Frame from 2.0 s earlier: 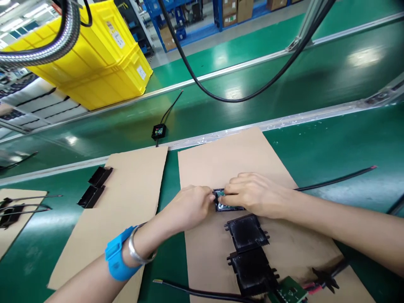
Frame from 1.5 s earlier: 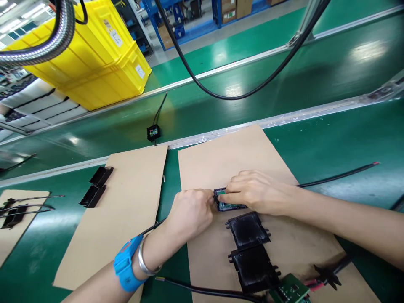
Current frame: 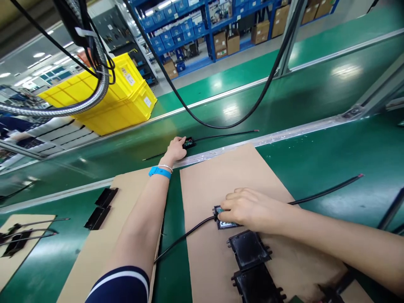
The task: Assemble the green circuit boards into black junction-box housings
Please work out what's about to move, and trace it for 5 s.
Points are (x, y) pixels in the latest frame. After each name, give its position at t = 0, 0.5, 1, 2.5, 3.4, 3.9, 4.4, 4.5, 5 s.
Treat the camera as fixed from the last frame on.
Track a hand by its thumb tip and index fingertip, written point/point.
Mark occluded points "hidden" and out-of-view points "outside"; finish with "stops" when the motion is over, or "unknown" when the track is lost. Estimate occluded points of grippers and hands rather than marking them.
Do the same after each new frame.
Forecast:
black junction box with circuit board and cables: (188, 143) (141, 159) stops
black junction box with circuit board and cables: (225, 219) (222, 221) (222, 216) (229, 216) (227, 209) (223, 208) (233, 207) stops
left hand: (189, 146)/(187, 141) (212, 225)/(212, 214) (207, 217)/(214, 218) (215, 226)/(222, 217) (225, 229)/(241, 220) (225, 225)/(239, 222) (220, 229)/(239, 220) stops
right hand: (228, 214)/(231, 222) (231, 214)/(225, 219) (232, 211)/(228, 218) (231, 220)/(228, 215) (258, 206)/(253, 208) (246, 206)/(251, 216) unknown

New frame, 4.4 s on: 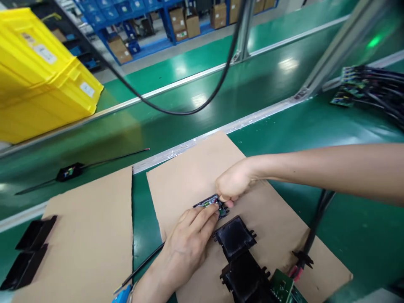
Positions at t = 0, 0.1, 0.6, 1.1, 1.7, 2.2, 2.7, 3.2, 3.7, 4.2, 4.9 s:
black junction box with circuit board and cables: (211, 207) (215, 208) (214, 209) (210, 221) (205, 224) (181, 126) (112, 164) stops
green circuit board with black cables: (286, 289) (286, 289) (286, 289) (286, 289) (286, 289) (286, 289) outside (239, 230) (232, 225) (226, 233) (227, 234)
left hand: (201, 230)/(220, 215) (200, 229)/(220, 215) (200, 230)/(220, 214) (206, 228)/(219, 209) (191, 238)/(191, 208) (159, 141)/(161, 139) outside/(239, 267) (235, 244)/(227, 265) (234, 250)/(234, 257) (223, 259)/(220, 238) (224, 253)/(220, 224)

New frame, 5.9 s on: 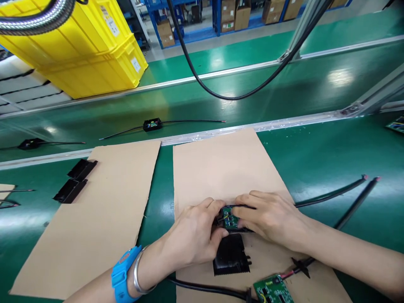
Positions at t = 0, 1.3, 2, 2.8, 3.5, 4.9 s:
green circuit board with black cables: (230, 219) (232, 221) (239, 223) (242, 213) (241, 213) (237, 208)
black junction-box housing: (234, 229) (234, 228) (241, 228) (245, 218) (244, 217) (237, 206)
left hand: (221, 230)/(228, 207) (214, 217)/(218, 226) (212, 213)/(221, 220) (226, 228)/(242, 225) (222, 231)/(237, 228) (230, 235)/(252, 213)
right hand: (240, 217)/(239, 218) (240, 214)/(239, 220) (228, 221)/(225, 210) (273, 209)/(264, 210) (276, 213)/(265, 221) (259, 223)/(258, 227)

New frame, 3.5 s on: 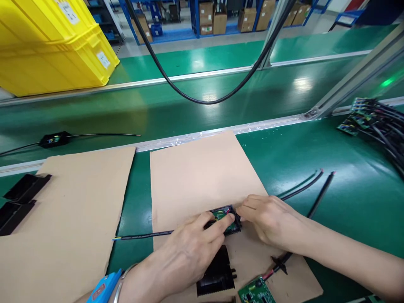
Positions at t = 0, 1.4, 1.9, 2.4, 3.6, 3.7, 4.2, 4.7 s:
green circuit board with black cables: (224, 220) (224, 213) (216, 223) (219, 221) (221, 236) (220, 229) (186, 142) (133, 130)
black junction-box housing: (227, 224) (224, 211) (218, 225) (221, 223) (221, 238) (220, 231) (186, 143) (133, 130)
left hand: (205, 242)/(221, 236) (214, 246)/(234, 219) (219, 246)/(231, 219) (221, 247)/(230, 226) (191, 231)/(195, 224) (190, 231)/(192, 229) (166, 138)/(166, 139) (191, 208)/(194, 186)
right hand: (257, 215)/(247, 225) (241, 228)/(241, 231) (248, 222)/(236, 219) (245, 223)/(240, 227) (240, 224)/(225, 212) (245, 225)/(229, 210) (232, 153)/(232, 153) (263, 279)/(249, 262)

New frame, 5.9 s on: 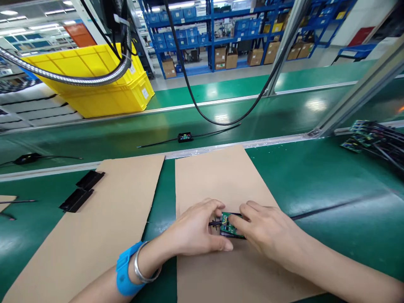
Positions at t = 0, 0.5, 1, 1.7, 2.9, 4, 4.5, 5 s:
black junction-box housing: (233, 231) (232, 229) (232, 228) (233, 230) (237, 223) (235, 218) (234, 219) (232, 217)
left hand: (232, 246)/(228, 211) (223, 240)/(230, 213) (211, 227)/(213, 228) (205, 231)/(214, 233) (226, 236)/(235, 231) (220, 241)/(234, 232) (221, 244)/(233, 236) (221, 243)/(231, 237)
right hand: (245, 225)/(238, 227) (238, 221)/(236, 224) (239, 220)/(235, 225) (236, 219)/(235, 226) (241, 238)/(235, 221) (253, 217)/(262, 225) (250, 215)/(256, 227) (249, 221)/(251, 228)

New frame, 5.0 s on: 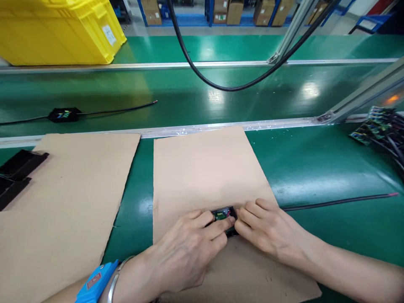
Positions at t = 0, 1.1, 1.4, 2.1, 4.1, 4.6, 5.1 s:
left hand: (209, 250)/(220, 241) (209, 231)/(225, 218) (202, 238)/(216, 221) (221, 249)/(234, 223) outside outside unknown
right hand: (244, 224)/(245, 230) (249, 220)/(237, 217) (255, 223)/(245, 216) (256, 220)/(242, 225) unknown

